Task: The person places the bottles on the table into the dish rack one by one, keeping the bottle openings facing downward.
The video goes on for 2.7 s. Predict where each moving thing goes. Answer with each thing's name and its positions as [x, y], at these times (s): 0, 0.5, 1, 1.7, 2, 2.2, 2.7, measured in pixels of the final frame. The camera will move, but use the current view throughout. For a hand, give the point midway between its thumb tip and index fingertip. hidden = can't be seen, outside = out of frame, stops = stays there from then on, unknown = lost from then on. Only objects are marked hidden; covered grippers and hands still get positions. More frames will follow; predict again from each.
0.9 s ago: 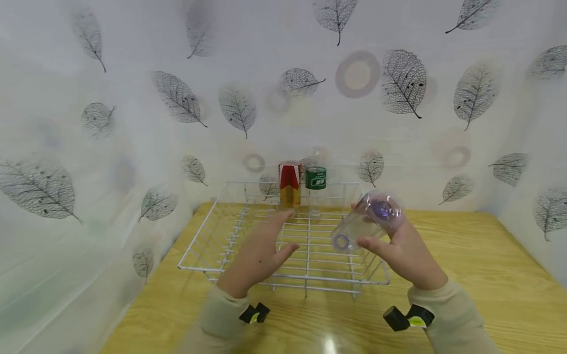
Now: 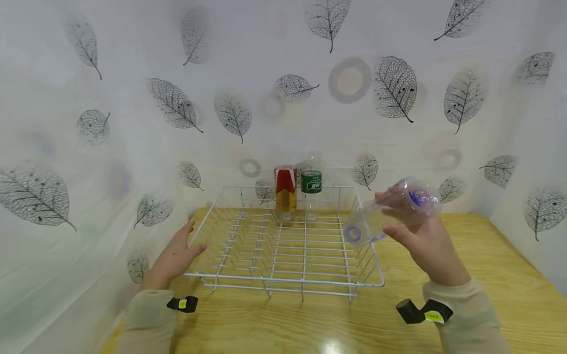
clear plastic bottle with purple base: [392, 211] [381, 183] [357, 172] [338, 184] stops
right hand: [384, 210] [380, 175] [361, 157] [338, 169] [334, 170] [334, 171] [333, 175]

